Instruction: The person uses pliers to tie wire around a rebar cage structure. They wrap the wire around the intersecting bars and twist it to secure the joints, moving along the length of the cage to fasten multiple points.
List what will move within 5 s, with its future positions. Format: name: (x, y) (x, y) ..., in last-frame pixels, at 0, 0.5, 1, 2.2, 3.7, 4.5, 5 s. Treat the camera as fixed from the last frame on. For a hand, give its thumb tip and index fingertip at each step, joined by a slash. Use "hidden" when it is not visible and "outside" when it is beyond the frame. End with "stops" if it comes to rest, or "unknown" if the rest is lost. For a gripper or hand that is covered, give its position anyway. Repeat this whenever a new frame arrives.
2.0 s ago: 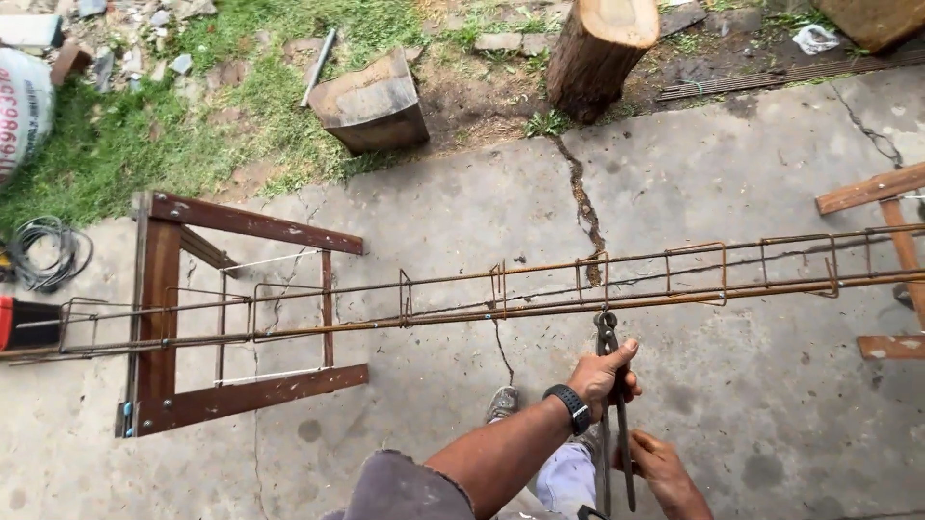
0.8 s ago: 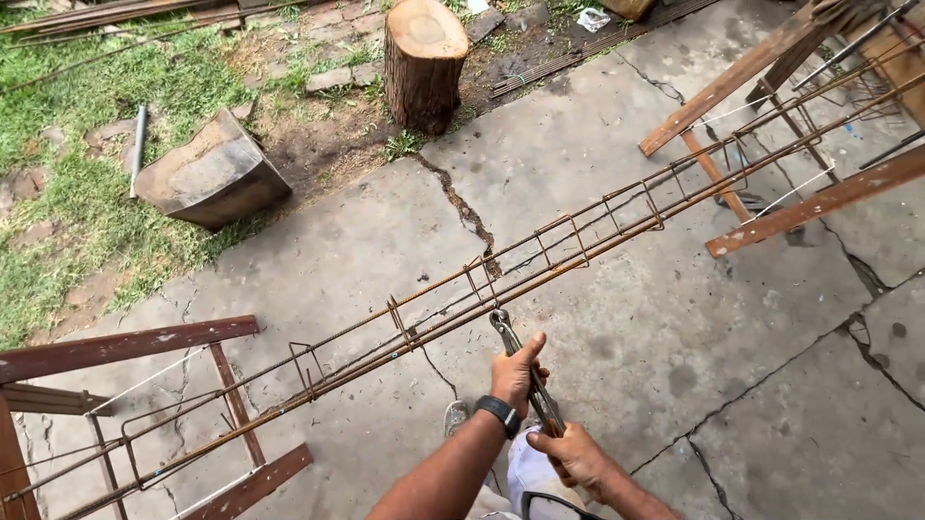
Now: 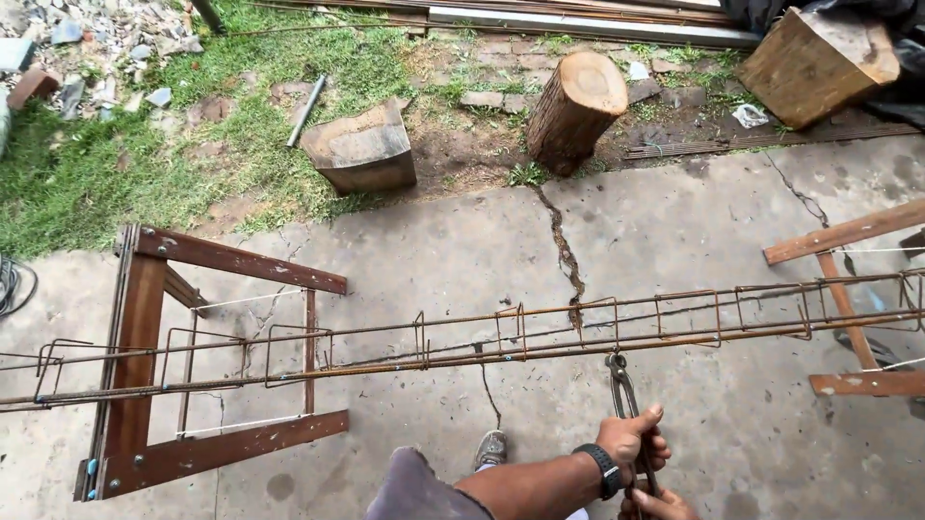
long steel pliers: (632, 426) (611, 455) (625, 423) (640, 433) (660, 454) (731, 506) outside
short piece of tie wire: hidden hidden hidden hidden hidden (724, 437) outside
left hand: (660, 406)/(656, 431) (647, 403)/(627, 428) (657, 412)/(637, 432) (681, 414)/(667, 435) (690, 434)/(680, 450) (710, 447)/(685, 470) outside
right hand: (635, 492)/(628, 489) (617, 488)/(623, 500) unknown

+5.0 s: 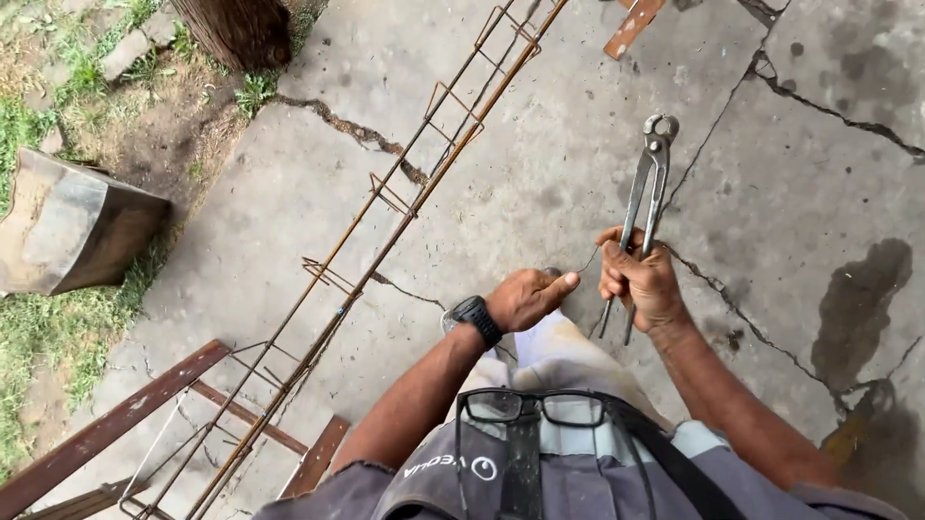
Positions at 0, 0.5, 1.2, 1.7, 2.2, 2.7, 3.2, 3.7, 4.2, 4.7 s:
long steel pliers: (640, 224) (718, 182) (919, 47) outside outside outside outside outside outside outside
short piece of tie wire: (585, 264) (693, 184) (825, 84) outside outside outside outside outside hidden hidden
long rusty rebar cage: (412, 176) (412, 176) (412, 176) (412, 176) (412, 176) (412, 176) (412, 176) outside outside outside
left hand: (572, 272)/(542, 306) (668, 217)/(637, 252) (812, 77)/(786, 113) outside outside outside outside outside outside outside
right hand: (607, 242)/(603, 238) (686, 196)/(683, 200) (879, 50)/(872, 62) outside outside outside outside outside outside outside

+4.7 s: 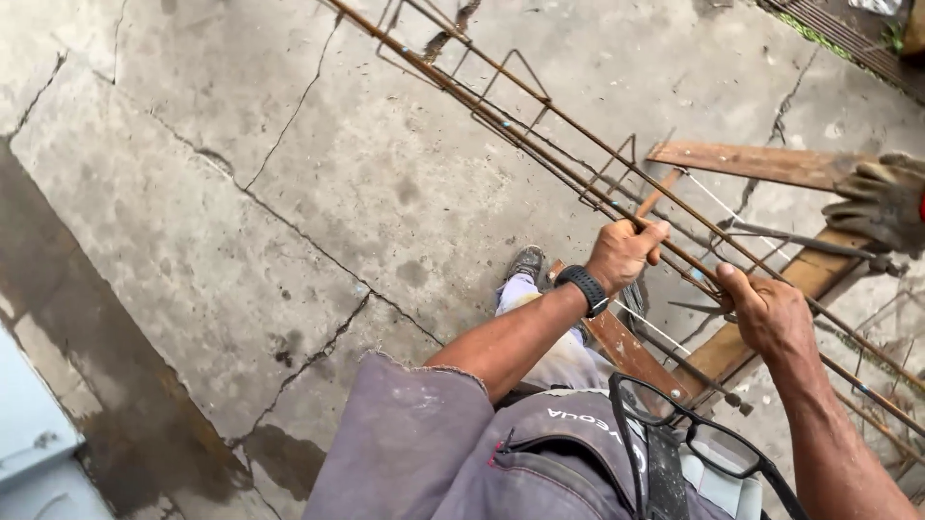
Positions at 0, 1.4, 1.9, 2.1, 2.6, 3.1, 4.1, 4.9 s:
long steel pliers: (718, 303) (740, 313) (743, 312) (745, 314) (745, 316) hidden hidden hidden
short piece of tie wire: hidden (644, 167) (639, 170) (646, 175) hidden hidden (759, 270) (749, 287)
long rusty rebar cage: (499, 94) (510, 113) (508, 112) (509, 115) (520, 117) (513, 116) stops
left hand: (664, 225)/(659, 238) (662, 226)/(642, 242) (654, 231)/(637, 243) (658, 232)/(639, 248) (599, 287)/(588, 302) (686, 299)/(708, 294) (746, 301)/(737, 309) (733, 303)/(697, 312)
right hand: (726, 263)/(720, 313) (746, 272)/(740, 310) (755, 265)/(742, 310) (754, 265)/(740, 314) (753, 273)/(733, 316) (747, 273)/(731, 313) (746, 271)/(750, 314) (811, 241)/(818, 262)

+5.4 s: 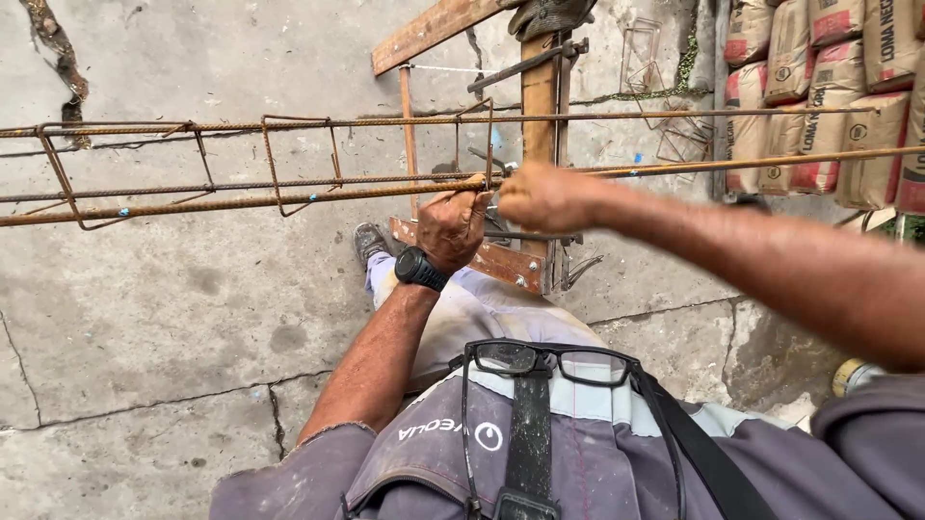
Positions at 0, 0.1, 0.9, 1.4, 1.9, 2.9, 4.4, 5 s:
long rusty rebar cage: (166, 168) (166, 168) (164, 171) (138, 174) (129, 175) outside (157, 178) (176, 178)
left hand: (488, 194)/(473, 217) (487, 196)/(472, 218) (489, 192)/(477, 204) (486, 195)/(473, 193) (485, 199)/(468, 220) (472, 197)/(474, 204) (485, 197)/(485, 213) (482, 212)/(481, 192)
right hand: (502, 206)/(525, 227) (502, 216)/(524, 239) (520, 226)/(526, 217) (489, 161)/(480, 175) (499, 182)/(504, 185) (489, 185)/(481, 196) (488, 196)/(507, 210) (481, 184)/(513, 199)

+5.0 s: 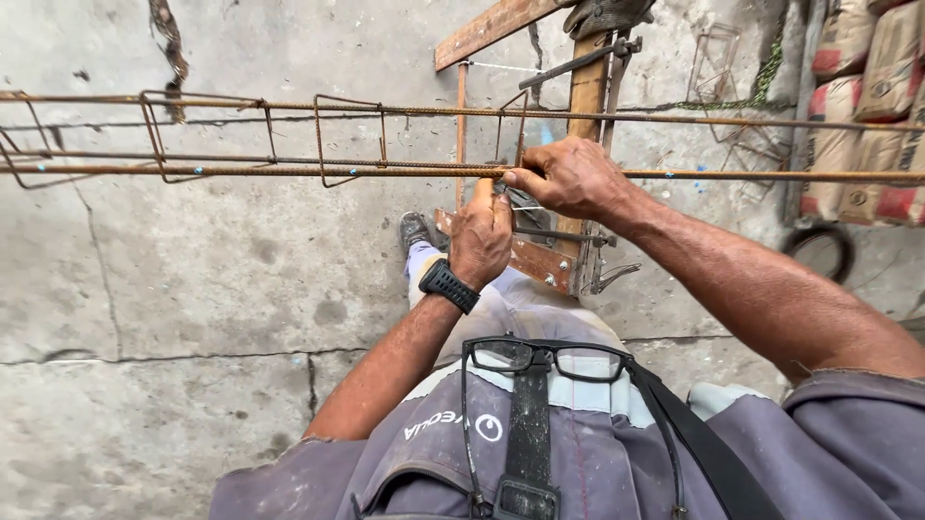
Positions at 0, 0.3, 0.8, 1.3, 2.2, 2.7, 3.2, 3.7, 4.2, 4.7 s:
long steel pliers: hidden hidden hidden hidden (589, 203) (551, 315) (517, 309) (502, 302) stops
short piece of tie wire: (503, 185) (506, 189) (509, 173) (512, 158) (524, 174) (521, 178) (519, 182) (516, 185) (513, 181) (527, 189)
long rusty rebar cage: (231, 137) (227, 138) (234, 135) (216, 134) (292, 147) (276, 140) (260, 143) (261, 139) (257, 140) (272, 141)
left hand: (501, 195)/(504, 178) (501, 202)/(503, 190) (521, 187)/(504, 202) (494, 197)/(474, 207) (512, 185)/(506, 200) (524, 186)/(514, 195) (525, 185)/(514, 196) (518, 175)/(507, 190) (512, 171)/(499, 187) (521, 176)/(507, 191)
right hand: (501, 168)/(533, 186) (512, 168)/(542, 188) (525, 170)/(529, 185) (589, 168)/(595, 174) (588, 206)/(598, 207) (537, 325)/(526, 337) (517, 358)/(513, 325) (507, 341)/(481, 306) (507, 341)/(474, 306) (493, 335)/(471, 304)

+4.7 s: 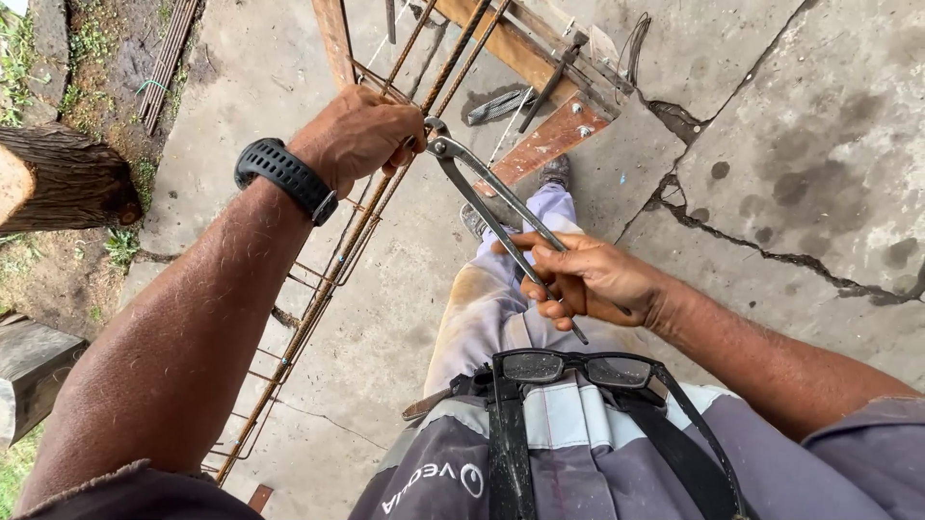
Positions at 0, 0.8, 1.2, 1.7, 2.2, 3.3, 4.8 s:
long steel pliers: (509, 220) (543, 149) (538, 150) (524, 155) (529, 186) (521, 205) (550, 218)
long rusty rebar cage: (318, 289) (294, 316) stops
left hand: (420, 121)/(424, 146) (447, 163)/(457, 176) (476, 154)/(491, 150) (490, 103)/(489, 123) (454, 102)/(484, 148) (493, 138)/(513, 167) (473, 142)/(512, 160)
right hand: (535, 257)/(500, 252) (591, 184)/(582, 192) (608, 186)/(607, 192) (590, 188)/(589, 173) (586, 255)/(590, 241) (570, 283)/(591, 263) (580, 246)/(571, 229)

